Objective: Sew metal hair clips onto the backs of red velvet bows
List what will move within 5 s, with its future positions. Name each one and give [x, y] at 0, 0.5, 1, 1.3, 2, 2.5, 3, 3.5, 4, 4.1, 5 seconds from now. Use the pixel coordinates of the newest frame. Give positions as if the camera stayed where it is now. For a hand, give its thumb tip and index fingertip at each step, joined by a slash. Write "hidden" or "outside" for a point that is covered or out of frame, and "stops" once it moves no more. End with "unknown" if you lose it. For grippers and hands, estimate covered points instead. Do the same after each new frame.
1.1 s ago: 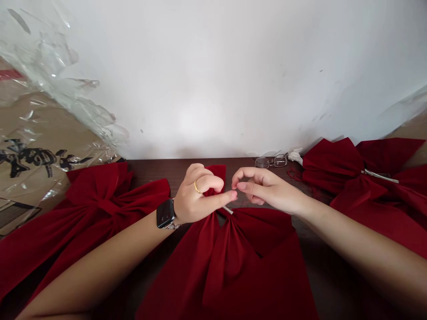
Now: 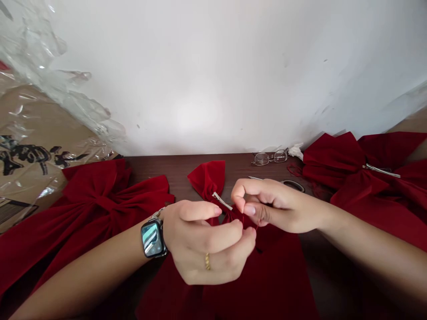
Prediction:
red thread: [243, 218] [253, 223] [255, 227] [238, 206] [240, 178] [233, 180] [232, 176] [232, 176] [239, 178] [239, 179] [240, 183]
right hand: [241, 209]/[248, 215] [239, 208]/[223, 204] [242, 222]/[241, 226] [237, 206]/[248, 206] [241, 173]/[245, 179] [239, 182]/[237, 184] [247, 179]/[226, 177] [248, 179]/[226, 177] [243, 182]/[239, 174] [243, 183]/[241, 177] [245, 186]/[249, 190]

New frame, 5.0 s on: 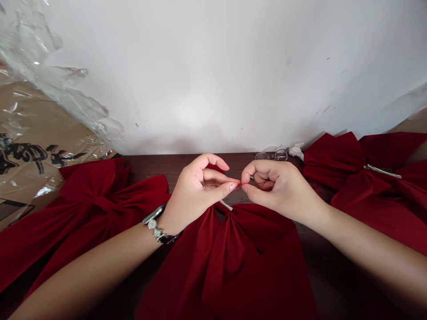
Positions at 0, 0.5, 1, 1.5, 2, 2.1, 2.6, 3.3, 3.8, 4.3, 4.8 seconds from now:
red thread: [241, 184] [237, 182] [232, 174] [227, 170] [224, 166] [227, 164] [239, 181] [237, 181] [238, 187] [239, 193] [240, 200]
left hand: [239, 186]/[226, 172] [237, 181]/[221, 172] [230, 176]/[216, 167] [224, 172]/[213, 164] [222, 168]/[210, 158] [224, 167]/[211, 157] [234, 182]/[223, 167] [235, 184]/[227, 170] [225, 175]/[225, 165] [237, 188]/[239, 189] [230, 194]/[228, 208]
right hand: [246, 187]/[250, 191] [241, 182]/[240, 187] [241, 181]/[231, 178] [242, 187]/[227, 169] [243, 188]/[226, 167] [244, 178]/[232, 163] [237, 185]/[242, 183] [236, 182]/[240, 187] [241, 173]/[236, 173] [243, 182]/[225, 164] [239, 188]/[222, 184]

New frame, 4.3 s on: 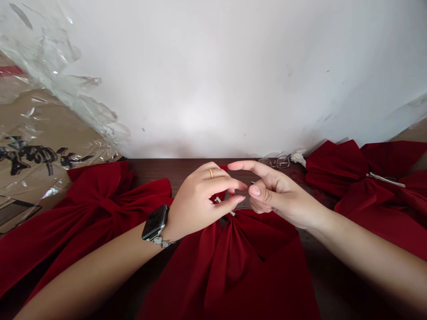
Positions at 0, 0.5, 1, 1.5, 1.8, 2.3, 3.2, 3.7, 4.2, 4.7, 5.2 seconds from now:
red thread: [243, 198] [244, 205] [241, 212] [241, 217] hidden hidden hidden hidden [240, 185] [237, 176] [231, 177]
left hand: [241, 193]/[244, 194] [235, 199]/[233, 213] [236, 207]/[234, 223] [242, 213]/[232, 228] [246, 215]/[233, 225] [239, 211]/[240, 221] [238, 209]/[229, 215] [233, 189]/[235, 191] [239, 183]/[234, 187] [230, 176]/[228, 169] [230, 181]/[227, 168]
right hand: [248, 188]/[230, 169] [243, 193]/[227, 189] [241, 206]/[234, 213] [241, 216]/[236, 220] [243, 219]/[240, 224] [241, 205]/[245, 212] [239, 190]/[242, 198] [242, 182]/[244, 190] [246, 184]/[244, 187] [250, 180]/[236, 177] [253, 186]/[229, 179]

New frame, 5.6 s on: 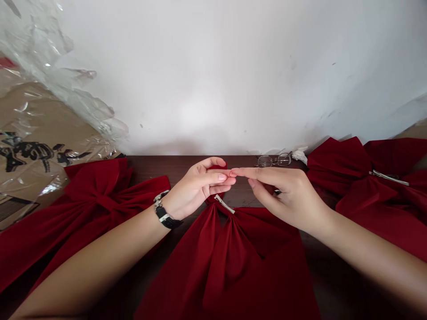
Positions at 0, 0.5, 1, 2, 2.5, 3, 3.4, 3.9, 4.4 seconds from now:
red thread: [231, 172] [232, 174] [238, 186] [241, 183] [240, 184] [240, 182] [241, 183] [237, 181] [247, 192]
left hand: [227, 175]/[225, 166] [233, 178]/[224, 168] [237, 189]/[229, 181] [237, 184]/[240, 184] [239, 184]/[236, 190] [232, 181]/[233, 187] [241, 189]/[241, 188] [238, 185]/[237, 189] [241, 191]/[238, 196]
right hand: [255, 182]/[231, 175] [251, 186]/[233, 177] [238, 188]/[238, 185] [243, 184]/[246, 186] [241, 185]/[243, 186] [242, 183]/[245, 187] [242, 183]/[244, 186] [242, 182]/[236, 180] [250, 195]/[246, 183]

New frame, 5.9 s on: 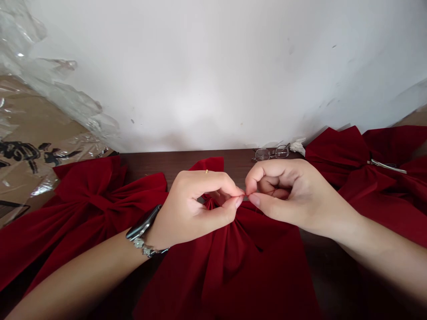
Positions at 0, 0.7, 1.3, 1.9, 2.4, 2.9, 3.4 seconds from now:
red velvet bow with metal clip: [228, 244] [228, 244] [228, 244] [228, 244] [222, 239] [215, 244] [216, 239]
sewing needle: [244, 196] [232, 185] hidden hidden hidden [209, 163] [215, 156]
red thread: [246, 197] [245, 180] [246, 155] [299, 124] [316, 123] [237, 156] hidden
left hand: [236, 199]/[240, 205] [231, 187]/[226, 193] [200, 159]/[196, 161] [228, 196]/[230, 193] [222, 180]/[217, 186] [206, 153]/[203, 160] [212, 155]/[210, 161]
right hand: [248, 198]/[257, 205] [258, 175]/[262, 182] [290, 131]/[273, 128] [321, 113]/[334, 107] [351, 99]/[369, 100] [263, 157]/[257, 162] [217, 203]/[219, 205]

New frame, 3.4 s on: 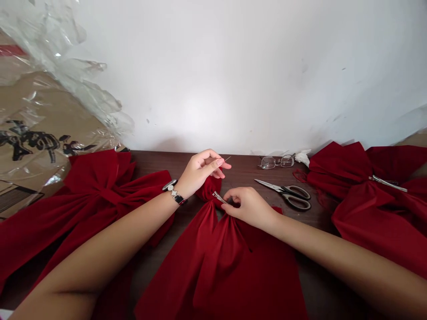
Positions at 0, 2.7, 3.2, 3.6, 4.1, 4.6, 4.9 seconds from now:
red velvet bow with metal clip: [223, 238] [415, 200] stops
red velvet bow with metal clip: [107, 196] [94, 223] [154, 232] [200, 239] [256, 248] [210, 245] [213, 268]
sewing needle: [227, 159] hidden hidden hidden [212, 167] [202, 167] [221, 169]
right hand: [223, 204]/[225, 207] [93, 203]/[102, 186] unknown

